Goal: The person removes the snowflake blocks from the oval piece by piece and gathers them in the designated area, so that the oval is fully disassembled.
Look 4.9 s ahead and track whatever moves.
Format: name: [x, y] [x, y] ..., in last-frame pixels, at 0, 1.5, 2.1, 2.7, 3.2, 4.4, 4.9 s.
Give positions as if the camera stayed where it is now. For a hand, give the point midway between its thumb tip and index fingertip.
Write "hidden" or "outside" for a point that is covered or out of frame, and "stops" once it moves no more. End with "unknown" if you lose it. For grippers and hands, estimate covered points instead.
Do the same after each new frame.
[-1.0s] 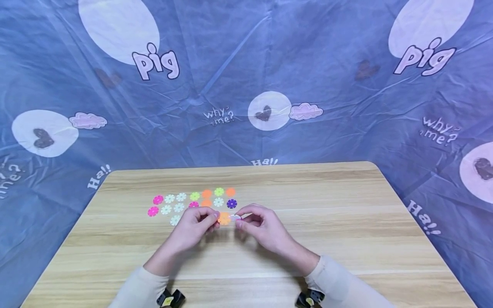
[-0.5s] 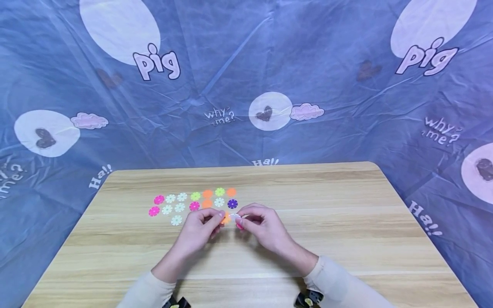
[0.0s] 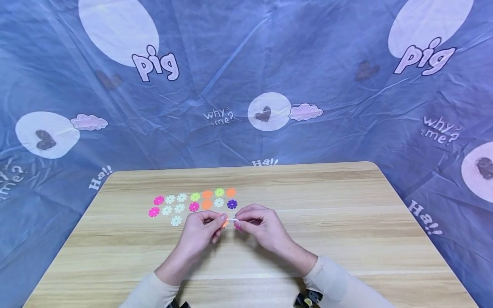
left hand: [231, 221] [224, 215] [227, 215] [226, 215] [227, 210] [235, 218] [240, 220]
right hand: [238, 225] [240, 223] [241, 223] [241, 223] [240, 222] [244, 216] [244, 222]

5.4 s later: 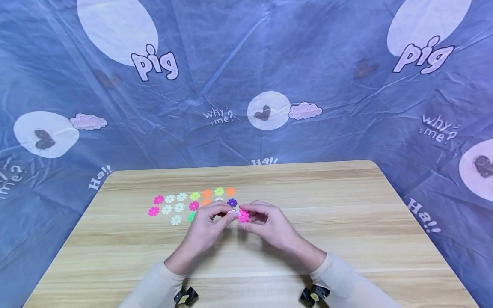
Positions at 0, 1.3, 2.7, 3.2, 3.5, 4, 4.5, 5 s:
pink snowflake block: [243, 216] [246, 212] [254, 207] [255, 205] [253, 202] [251, 197] [247, 196] [245, 195]
left hand: [242, 216] [240, 210] [245, 214] [244, 214] [236, 211] [226, 212] [220, 213] [220, 215]
right hand: [244, 219] [249, 216] [258, 208] [260, 204] [258, 201] [256, 195] [253, 193] [251, 193]

